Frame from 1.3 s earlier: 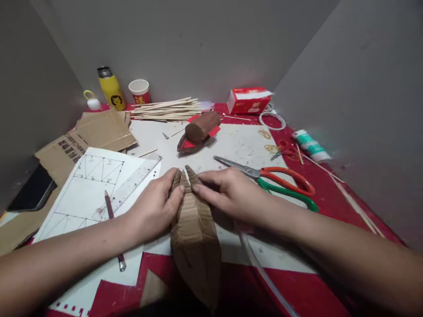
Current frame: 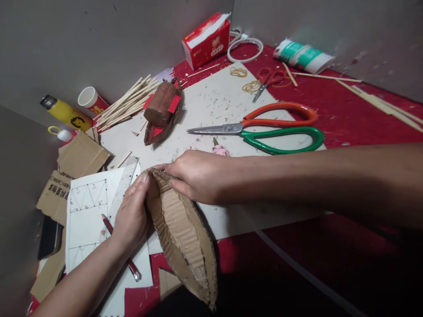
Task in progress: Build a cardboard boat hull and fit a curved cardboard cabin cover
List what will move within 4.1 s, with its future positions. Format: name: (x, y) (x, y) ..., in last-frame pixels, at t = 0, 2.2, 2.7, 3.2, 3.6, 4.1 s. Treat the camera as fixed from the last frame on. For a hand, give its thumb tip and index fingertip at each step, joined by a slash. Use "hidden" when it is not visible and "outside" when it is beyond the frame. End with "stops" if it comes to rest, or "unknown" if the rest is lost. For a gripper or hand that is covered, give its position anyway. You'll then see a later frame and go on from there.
cardboard boat hull: (182, 236) (170, 231) (171, 234) stops
pink hot glue gun: (223, 156) (223, 156) (253, 156) (218, 184) (195, 202) (189, 198)
left hand: (149, 173)/(160, 169) (142, 173)/(149, 166) (141, 174)/(147, 168) stops

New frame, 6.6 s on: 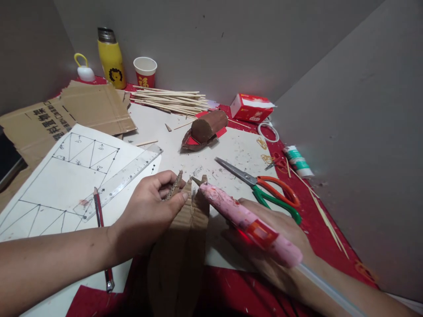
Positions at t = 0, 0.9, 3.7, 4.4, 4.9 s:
pink hot glue gun: (248, 225) (254, 248) (253, 194) (225, 182) (225, 182)
right hand: (223, 230)/(214, 218) (232, 242)/(214, 222) (241, 201)/(248, 203) (206, 203)/(205, 214) (205, 202)/(205, 216)

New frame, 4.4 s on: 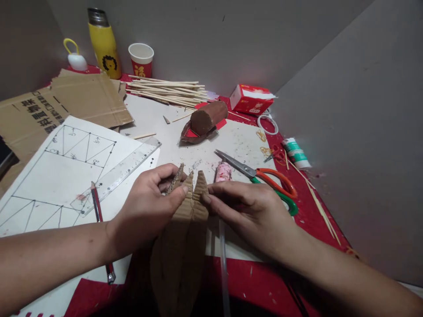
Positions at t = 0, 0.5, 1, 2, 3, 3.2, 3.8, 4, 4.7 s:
left hand: (191, 187)/(192, 189) (192, 189)/(192, 191) (193, 189)/(192, 190) (195, 189)/(191, 190) (193, 194)/(186, 191) (195, 192)/(187, 191) (195, 182)/(190, 193) stops
right hand: (206, 195)/(205, 206) (204, 195)/(205, 209) (203, 195)/(207, 208) (200, 194)/(205, 208) (202, 193)/(200, 204) (201, 193)/(199, 205) (203, 192)/(194, 197) (203, 193)/(194, 199) (203, 190)/(194, 193)

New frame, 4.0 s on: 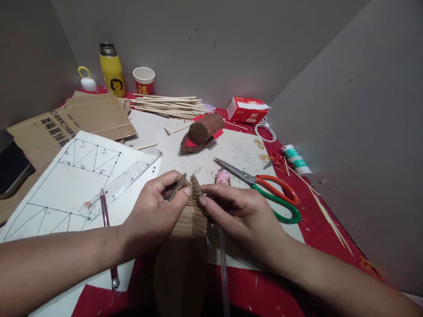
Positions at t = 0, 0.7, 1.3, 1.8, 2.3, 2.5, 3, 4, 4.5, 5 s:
cardboard boat hull: (182, 250) (181, 248) (192, 250) (196, 247) (200, 251) (200, 251) (197, 251) (201, 253) (202, 257) (205, 266)
left hand: (193, 188)/(190, 199) (192, 185)/(193, 194) (190, 183)/(190, 198) (194, 194)/(187, 200) (192, 195)/(180, 208) (191, 196)/(180, 207) (193, 194)/(180, 206) (197, 179)/(180, 210) unknown
right hand: (202, 199)/(193, 204) (202, 196)/(193, 199) (205, 195)/(203, 195) (208, 194)/(207, 196) (207, 194)/(203, 199) (205, 195)/(203, 201) (203, 195)/(200, 201) (207, 196)/(197, 201) (206, 199)/(194, 202) (206, 200)/(198, 195)

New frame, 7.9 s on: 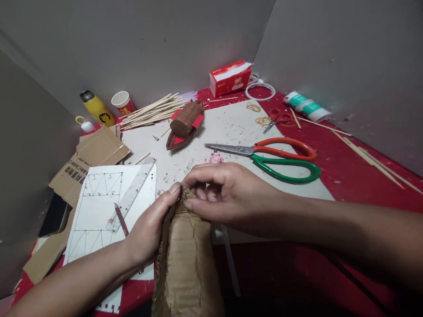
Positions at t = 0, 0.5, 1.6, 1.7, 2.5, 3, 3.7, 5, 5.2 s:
cardboard boat hull: (186, 259) (188, 259) (174, 248) (172, 245) (181, 244) (185, 246) (185, 244) (189, 245) (190, 242)
left hand: (179, 183)/(204, 184) (188, 186)/(208, 182) (164, 177)/(182, 171) (159, 175)/(176, 166) (179, 194)/(180, 203) (182, 197)/(181, 209) (181, 193)/(185, 200) (182, 192)/(183, 200) (179, 189)/(181, 194)
right hand: (190, 201)/(187, 205) (193, 199)/(185, 205) (188, 186)/(183, 175) (187, 190)/(185, 186) (192, 192)/(199, 202) (194, 193)/(200, 206) (188, 193)/(202, 209) (193, 194)/(202, 210) (190, 191)/(189, 196)

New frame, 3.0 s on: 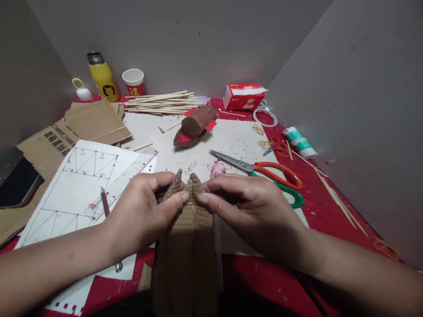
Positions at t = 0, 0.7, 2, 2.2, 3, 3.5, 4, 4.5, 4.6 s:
left hand: (191, 195)/(186, 208) (191, 190)/(191, 198) (189, 190)/(189, 198) (189, 186)/(189, 192) (187, 187)/(190, 198) (188, 185)/(188, 196) stops
right hand: (202, 193)/(208, 209) (200, 192)/(210, 212) (201, 195)/(208, 212) (201, 191)/(197, 196) (201, 192)/(202, 205) (198, 194)/(200, 207) (202, 196)/(205, 214) stops

